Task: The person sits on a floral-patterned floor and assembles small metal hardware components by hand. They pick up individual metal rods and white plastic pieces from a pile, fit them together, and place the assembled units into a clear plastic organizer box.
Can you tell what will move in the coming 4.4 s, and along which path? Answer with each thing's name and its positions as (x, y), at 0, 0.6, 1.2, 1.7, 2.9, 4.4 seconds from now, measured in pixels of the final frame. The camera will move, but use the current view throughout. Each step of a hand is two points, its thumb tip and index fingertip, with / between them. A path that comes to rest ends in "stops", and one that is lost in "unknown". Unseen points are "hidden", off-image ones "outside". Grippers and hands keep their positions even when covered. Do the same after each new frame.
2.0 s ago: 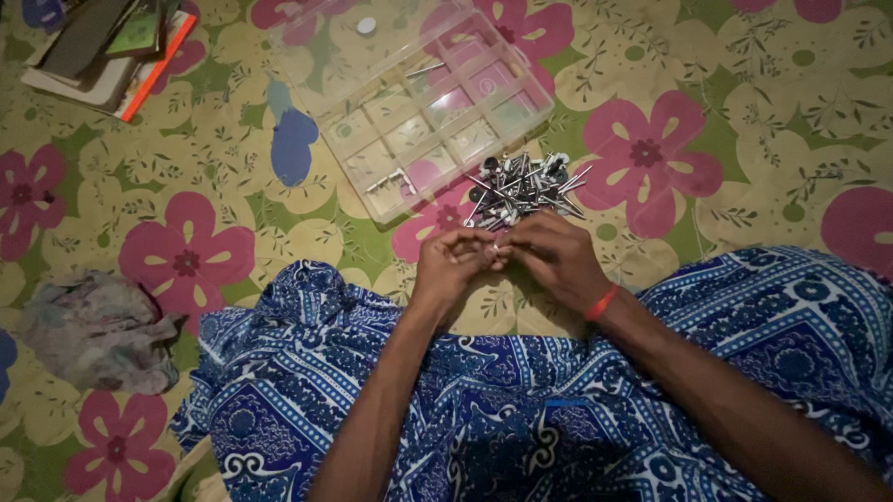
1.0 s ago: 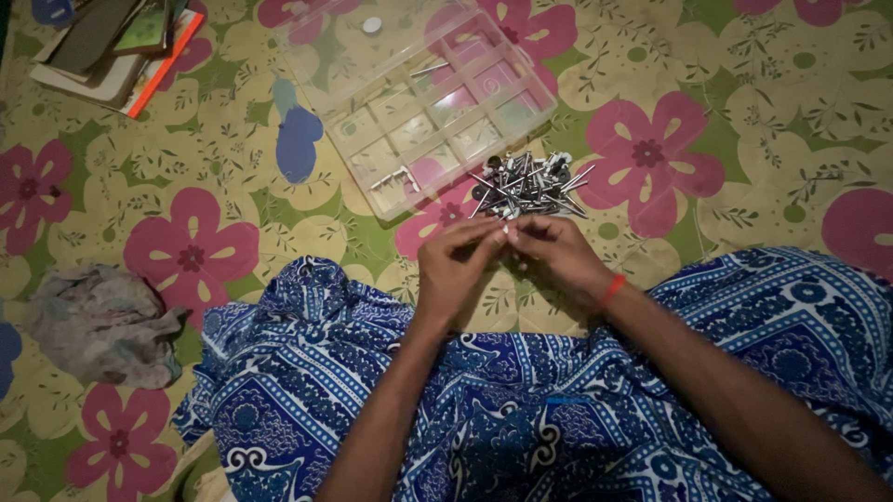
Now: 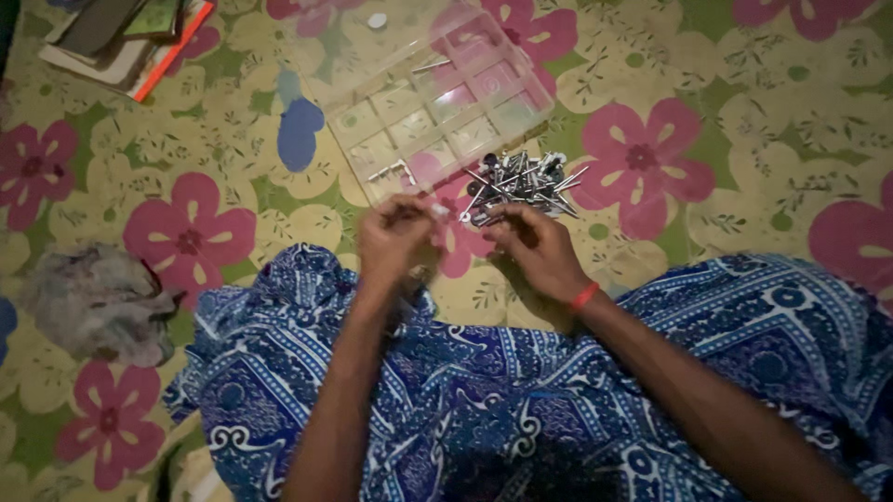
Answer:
metal rod with white plastic disc: (435, 211) (404, 175) (405, 173) (402, 174) (394, 172) (394, 172)
left hand: (431, 219)/(427, 208) (403, 187)/(384, 168) (401, 186)/(382, 178) (395, 193)/(381, 182) (487, 256)/(480, 205) (479, 256)/(471, 207)
right hand: (498, 232)/(491, 214) (509, 233)/(500, 224) (506, 237)/(497, 225) (512, 232)/(507, 221) (505, 245)/(508, 202) (538, 235)/(550, 205)

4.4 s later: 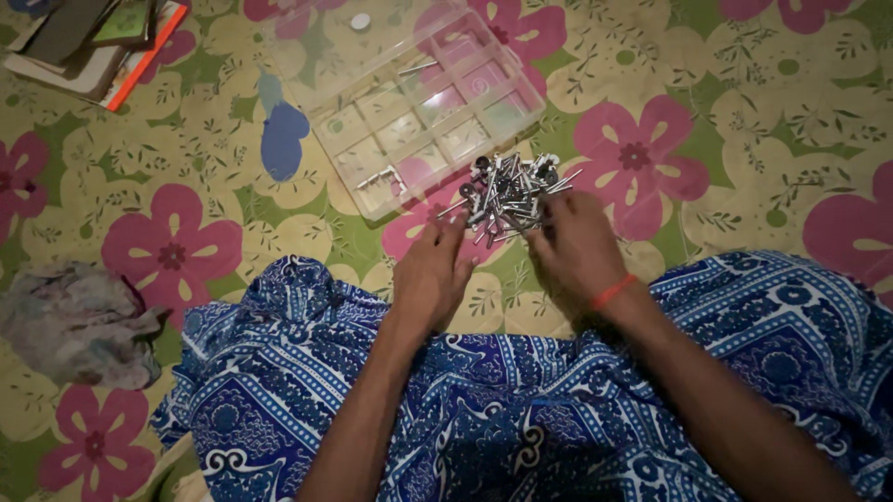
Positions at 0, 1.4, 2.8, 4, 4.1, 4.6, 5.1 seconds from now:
left hand: (473, 261)/(463, 210) (488, 268)/(483, 246) (470, 247)/(463, 239) (486, 260)/(485, 249) (485, 261)/(484, 248) (486, 260)/(485, 250) (529, 306)/(534, 262)
right hand: (532, 237)/(543, 205) (514, 232)/(526, 192) (533, 241)/(537, 229) (535, 247)/(538, 242) (533, 241)/(536, 235) (526, 253)/(524, 238) (537, 241)/(533, 233)

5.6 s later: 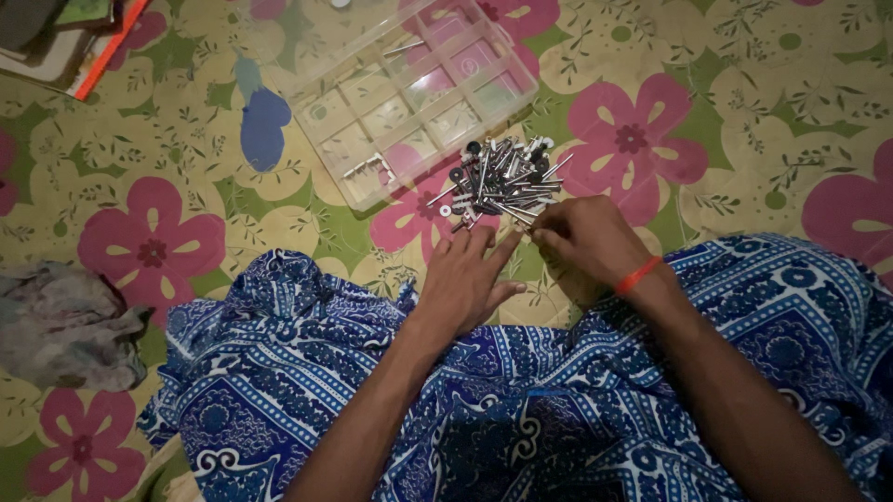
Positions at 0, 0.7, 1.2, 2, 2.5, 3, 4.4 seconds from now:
left hand: (525, 288)/(519, 231) (508, 256)/(504, 228) (485, 236)/(484, 230) (469, 235)/(472, 227) (471, 246)/(467, 229) (466, 231)/(437, 195) (474, 236)/(451, 191)
right hand: (540, 235)/(536, 227) (525, 226)/(527, 223) (503, 229)/(506, 219) (542, 210)/(539, 202) (527, 226)/(541, 186) (537, 203)/(534, 177) (495, 231)/(496, 192)

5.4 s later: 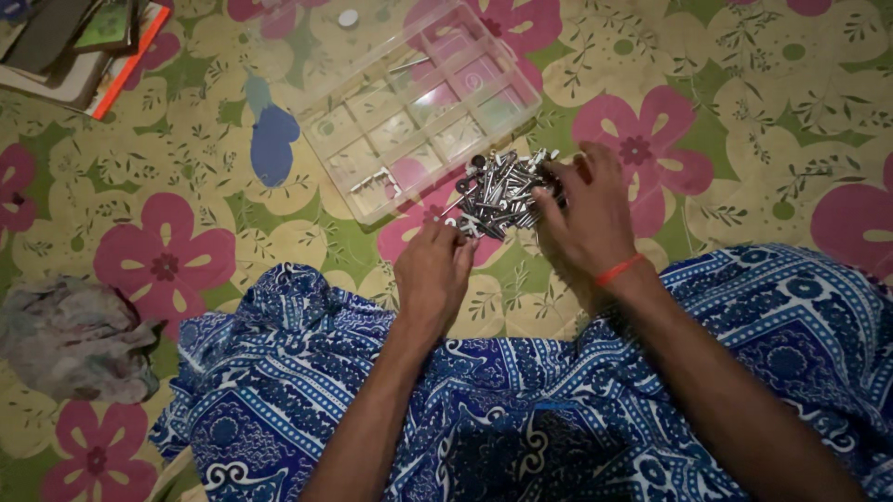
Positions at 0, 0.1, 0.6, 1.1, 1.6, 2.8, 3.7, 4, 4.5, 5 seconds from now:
small white plastic disc: hidden hidden hidden hidden hidden hidden (556, 170) (549, 176) (489, 237) (486, 239)
left hand: (474, 244)/(462, 244) (475, 241)/(466, 237) (476, 246)/(464, 236) (475, 248)/(463, 236) (476, 249)/(464, 235) (479, 250)/(478, 230) stops
right hand: (537, 194)/(550, 163) (533, 205)/(547, 174) (528, 207)/(545, 179) (531, 209)/(538, 187) (557, 194)/(557, 165) (539, 189)/(552, 158) (560, 178)/(560, 158) (562, 185)/(553, 177) (494, 246)/(489, 223) (499, 246)/(488, 227)

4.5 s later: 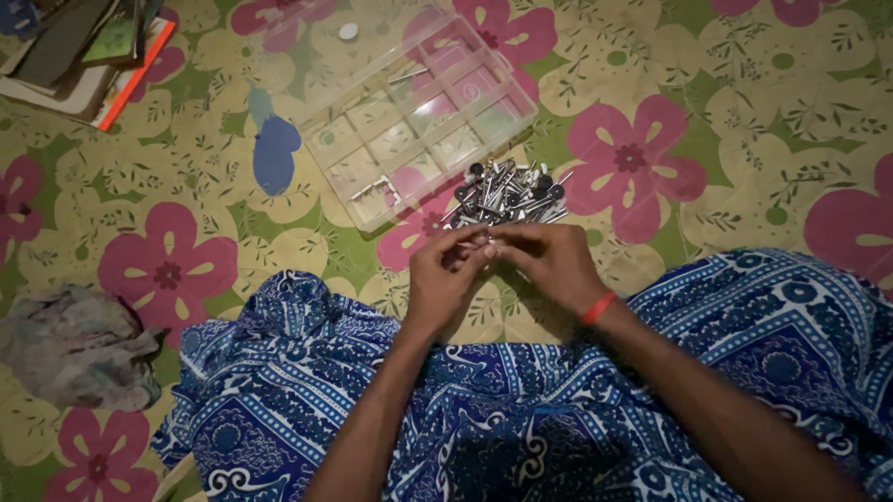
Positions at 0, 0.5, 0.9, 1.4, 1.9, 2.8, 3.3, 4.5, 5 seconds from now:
left hand: (491, 250)/(488, 226) (484, 250)/(483, 230) (482, 248)/(485, 232) (486, 252)/(489, 240) (477, 245)/(484, 233) (482, 248)/(488, 239) (480, 245)/(479, 226) (482, 254)/(482, 238) (480, 246)/(484, 247)
right hand: (496, 252)/(492, 229) (501, 252)/(491, 233) (499, 256)/(492, 235) (502, 249)/(508, 213) (501, 244)/(495, 230) (501, 247)/(503, 236) (497, 245)/(497, 228) (497, 251)/(486, 235) (498, 250)/(489, 229)

